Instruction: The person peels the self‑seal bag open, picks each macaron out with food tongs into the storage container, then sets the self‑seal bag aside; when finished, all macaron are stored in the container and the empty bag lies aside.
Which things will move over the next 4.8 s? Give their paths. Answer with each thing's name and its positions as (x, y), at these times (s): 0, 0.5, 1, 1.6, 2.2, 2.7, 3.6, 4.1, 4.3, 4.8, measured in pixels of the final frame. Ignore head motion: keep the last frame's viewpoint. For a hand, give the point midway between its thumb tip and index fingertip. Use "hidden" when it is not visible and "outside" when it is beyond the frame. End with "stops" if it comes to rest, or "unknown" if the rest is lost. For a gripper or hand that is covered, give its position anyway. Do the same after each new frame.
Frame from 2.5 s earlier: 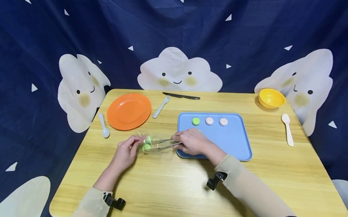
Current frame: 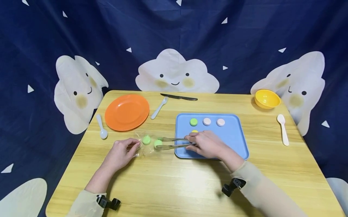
metal food tongs: (179, 143) (194, 138) (221, 136) (232, 139) (200, 139) (186, 139) (168, 140) (167, 141) (170, 141) (189, 138)
green macaron: (158, 143) (171, 137) (199, 131) (209, 134) stops
green macaron: (146, 140) (146, 140) (146, 140) (146, 140) (146, 140) (146, 140) (148, 139) (148, 140) (151, 141) (172, 137)
right hand: (185, 146) (199, 142) (228, 140) (238, 142) (206, 143) (194, 144) (170, 144) (172, 145) (175, 145) (195, 142)

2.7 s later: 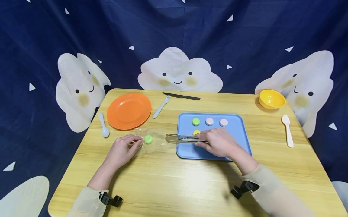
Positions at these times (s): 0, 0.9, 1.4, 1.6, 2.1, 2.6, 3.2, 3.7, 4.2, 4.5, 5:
metal food tongs: (189, 139) (170, 140) (169, 141) (172, 141) (191, 139) (216, 135) (239, 136) (245, 139) (246, 140) (253, 136) (270, 130)
clear self-seal bag: (157, 142) (158, 142) (158, 142) (159, 143) (158, 144) (158, 144) (158, 145) (158, 145) (158, 145) (157, 146) (159, 152)
green macaron: (148, 139) (150, 139) (149, 140) (152, 141) (173, 137) (196, 131) (219, 130) (226, 133) stops
left hand: (141, 141) (144, 142) (142, 142) (141, 142) (141, 142) (141, 142) (140, 142) (140, 142) (140, 143) (142, 145) (146, 152)
right hand: (196, 144) (172, 144) (174, 145) (177, 145) (198, 143) (223, 139) (248, 141) (254, 145) (254, 146) (259, 143) (276, 141)

